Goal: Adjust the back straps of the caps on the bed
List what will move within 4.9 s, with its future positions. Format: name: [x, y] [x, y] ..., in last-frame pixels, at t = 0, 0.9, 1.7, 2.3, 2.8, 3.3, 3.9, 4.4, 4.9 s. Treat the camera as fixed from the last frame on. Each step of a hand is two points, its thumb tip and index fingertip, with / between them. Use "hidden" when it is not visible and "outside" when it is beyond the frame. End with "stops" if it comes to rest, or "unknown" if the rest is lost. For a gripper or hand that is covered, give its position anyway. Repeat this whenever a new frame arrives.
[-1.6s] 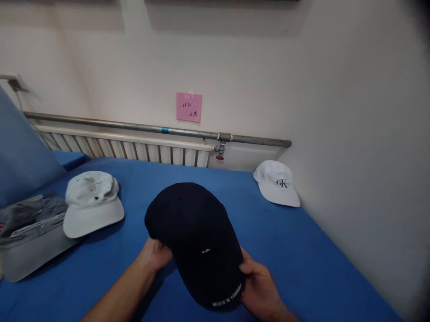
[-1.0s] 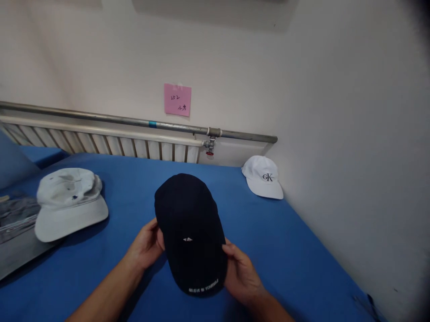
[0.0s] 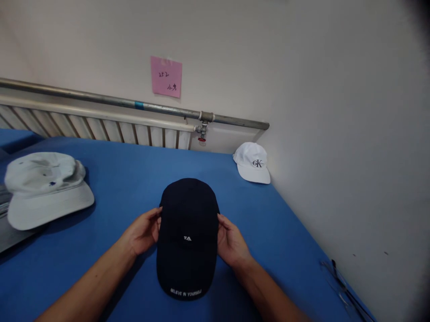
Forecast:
dark navy baseball cap: [188, 236] [188, 238] [188, 238] [188, 238] [188, 238] [189, 237] [187, 242] [179, 227] [186, 240]
right hand: [214, 213]/[211, 210] [214, 211]/[206, 209] [214, 212]/[206, 209] [213, 211]/[206, 210] [213, 212]/[206, 210] [213, 212]/[206, 210] [212, 213]/[208, 213] [209, 228]/[206, 229] [206, 239]/[202, 233]

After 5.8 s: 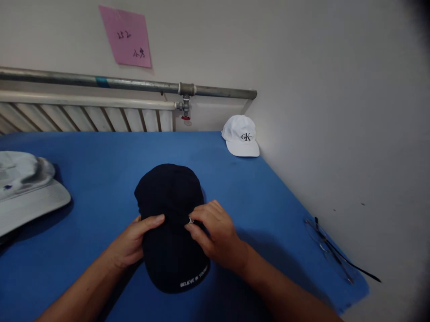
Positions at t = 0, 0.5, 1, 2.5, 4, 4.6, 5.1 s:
dark navy baseball cap: [173, 226] [173, 227] [172, 228] [165, 224] [154, 213] [143, 202] [150, 199]
left hand: [167, 218]/[171, 214] [168, 226]/[175, 213] [164, 226]/[173, 210] [156, 217]/[164, 212] [140, 202]/[153, 200] [120, 196]/[130, 185] [134, 211]/[145, 197]
right hand: [188, 225]/[188, 222] [189, 222]/[190, 225] [190, 224]/[188, 217] [191, 223]/[185, 205] [183, 228]/[184, 224] [187, 206]/[187, 222] [194, 201]/[193, 211]

